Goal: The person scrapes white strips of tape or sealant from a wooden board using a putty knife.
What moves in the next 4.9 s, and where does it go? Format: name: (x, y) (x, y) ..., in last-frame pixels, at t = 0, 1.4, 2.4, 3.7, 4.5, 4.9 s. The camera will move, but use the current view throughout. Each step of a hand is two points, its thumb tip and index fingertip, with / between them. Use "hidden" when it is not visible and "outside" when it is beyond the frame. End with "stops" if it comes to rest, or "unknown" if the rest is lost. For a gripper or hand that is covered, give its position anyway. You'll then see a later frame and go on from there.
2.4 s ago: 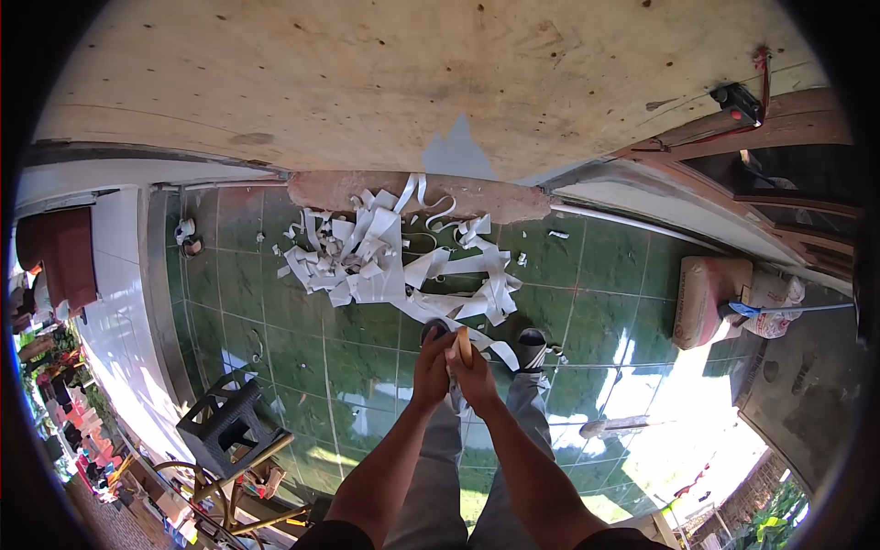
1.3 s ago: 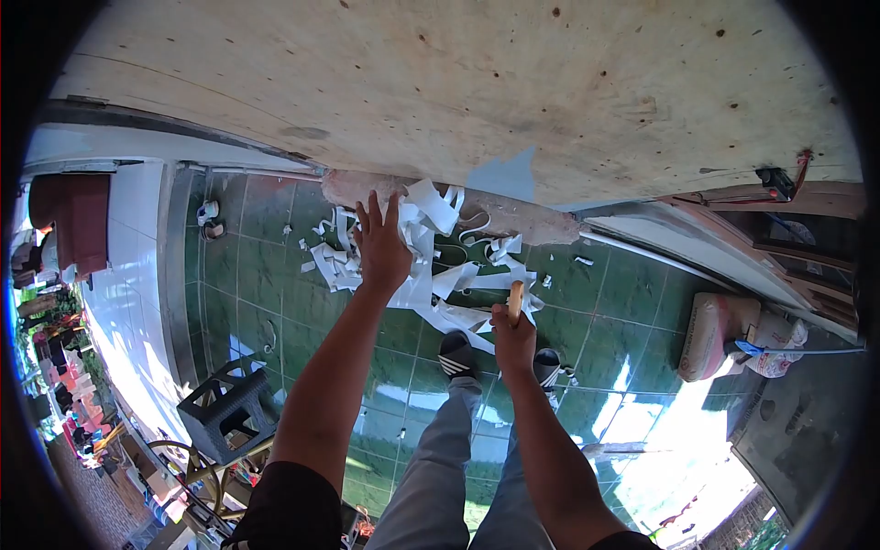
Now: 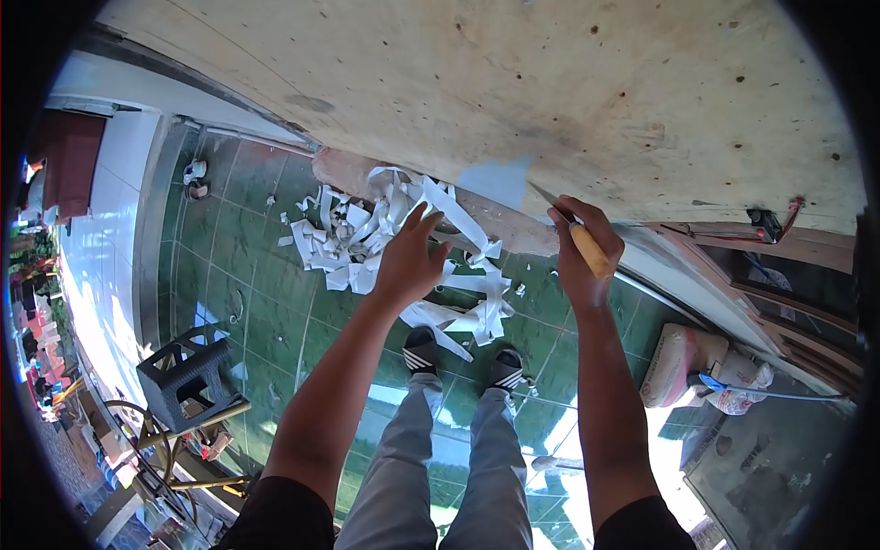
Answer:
putty knife with wooden handle: (576, 231) (582, 203) (569, 324) (580, 305) (575, 278) (568, 264)
left hand: (445, 246)/(436, 214) (454, 283)/(451, 266) (534, 155)/(529, 158) (516, 199)/(511, 203) (494, 239)/(492, 241) (493, 246)/(488, 244)
right hand: (555, 217)/(565, 201) (564, 179)/(566, 172) (550, 303)/(553, 297) (556, 290)/(560, 285) (554, 263)/(557, 259) (547, 249)/(550, 245)

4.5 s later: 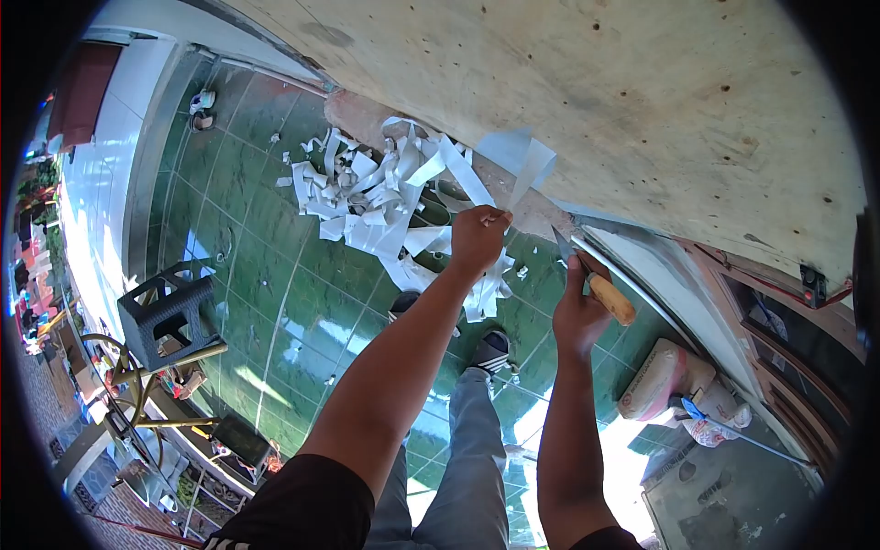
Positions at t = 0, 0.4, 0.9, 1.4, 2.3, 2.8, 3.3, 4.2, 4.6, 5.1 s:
putty knife with wooden handle: (594, 280) (590, 264) (566, 175) (564, 174) (574, 282) (563, 291) (553, 298) (571, 278) (579, 274) (591, 251)
wide white tape sheet: (523, 158) (519, 158) (506, 151) (506, 151) (537, 157) (529, 157) (526, 156) (520, 147) (517, 147) (516, 155)
left hand: (509, 216)/(506, 218) (507, 223)/(501, 220) (456, 252)/(447, 236) (474, 188)/(471, 177) (521, 137)/(521, 142) (521, 148)/(511, 149) (513, 149)/(510, 153) (535, 143)/(525, 159) (527, 148)/(525, 168) (519, 162)/(516, 181)
right hand: (574, 259)/(578, 255) (570, 242)/(574, 238) (554, 157)/(557, 149) (549, 156)/(551, 148) (560, 255)/(564, 249) (548, 268)/(552, 263) (538, 276)/(542, 272) (556, 259)/(561, 255) (563, 252)/(569, 248) (575, 229)/(581, 225)

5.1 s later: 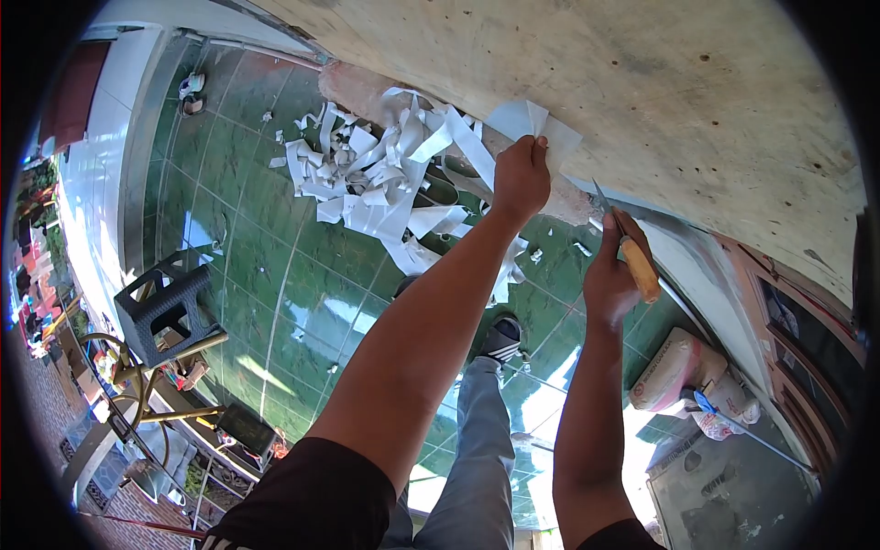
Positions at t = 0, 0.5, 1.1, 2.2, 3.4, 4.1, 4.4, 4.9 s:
putty knife with wooden handle: (627, 246) (617, 233) (610, 246) (517, 379) (466, 470) (480, 462) stops
wide white tape sheet: (536, 128) (535, 143) (527, 157) (512, 176) (505, 145) (511, 141) (510, 159) (503, 168)
left hand: (541, 136)/(537, 157) (528, 164)/(525, 181) (510, 190)/(507, 206) (483, 235)/(481, 247) (398, 289)/(408, 272) (515, 132)/(487, 118) (496, 134)/(496, 140) (487, 163)/(484, 167)
right hand: (609, 219)/(616, 214) (597, 207)/(604, 202) (591, 221)/(598, 216) (513, 359)/(517, 346) (467, 459)/(467, 445) (480, 453)/(481, 433) (480, 450)/(481, 432) (473, 451)/(473, 435)

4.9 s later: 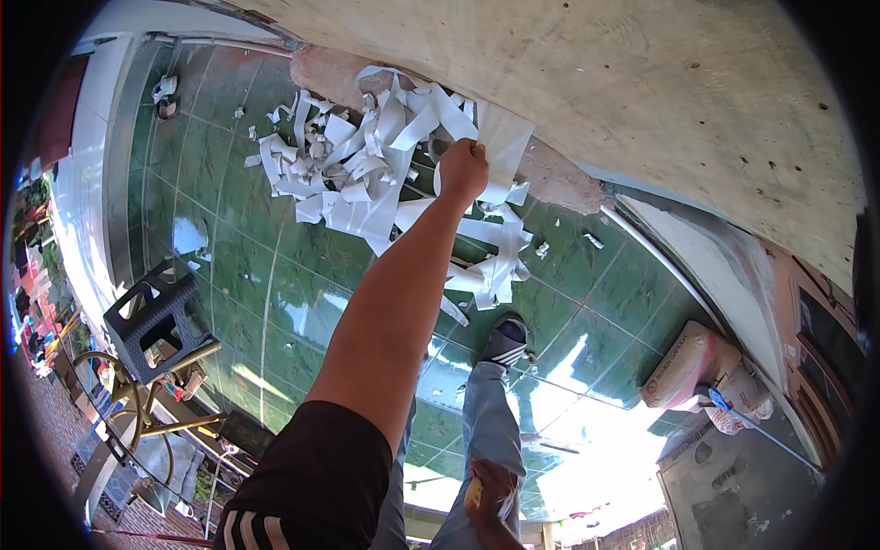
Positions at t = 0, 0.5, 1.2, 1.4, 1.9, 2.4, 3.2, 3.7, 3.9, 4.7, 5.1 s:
putty knife with wooden handle: (476, 491) (474, 491) (469, 492) (471, 490) (502, 480) (485, 490) (491, 489) (494, 489) (493, 489) (485, 490) (484, 490)
wide white tape sheet: (500, 151) (492, 167) (463, 249) stops
long white tape strip: (455, 117) (455, 117) (455, 117) (455, 117) (470, 132) (392, 134) hidden hidden hidden hidden hidden
narrow white tape strip: hidden hidden hidden hidden hidden hidden (422, 89) (386, 163) (388, 182) hidden hidden
left hand: (482, 146)/(478, 151) (471, 191)/(468, 195) (409, 205)/(375, 180) (450, 140)/(424, 107) (467, 110)/(457, 106) (436, 209)/(428, 176) (462, 112)/(461, 111) (393, 213)/(386, 187) (357, 197)/(351, 201) (333, 192)/(329, 177) (334, 184)/(329, 183)
right hand: (475, 478)/(474, 463) (473, 477)/(472, 462) (469, 476)/(468, 461) (471, 473)/(471, 458) (506, 462)/(504, 455) (484, 474)/(485, 464) (507, 456)/(506, 444) (494, 472)/(495, 460) (492, 477)/(493, 462) (483, 483)/(488, 473) (484, 481)/(489, 472)

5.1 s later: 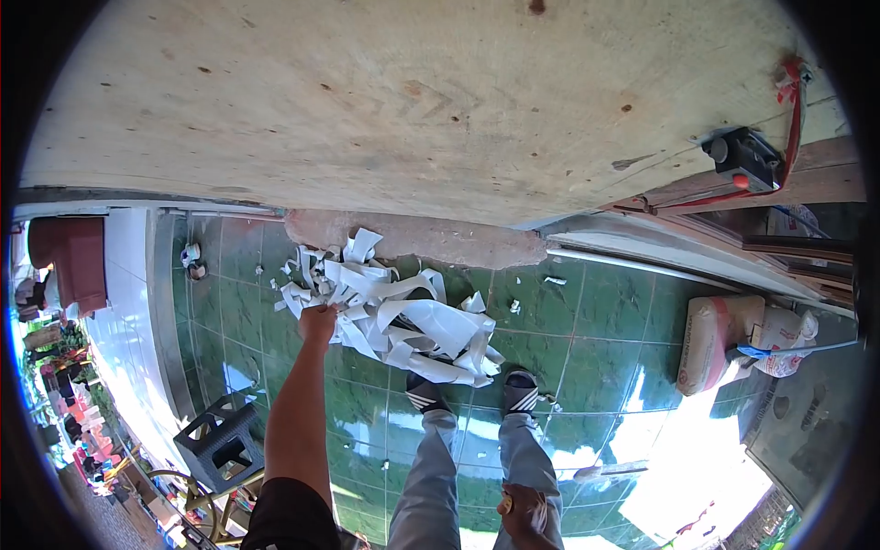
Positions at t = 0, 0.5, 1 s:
left hand: (337, 309)/(334, 309) (340, 291)/(341, 296) (331, 302)/(323, 300)

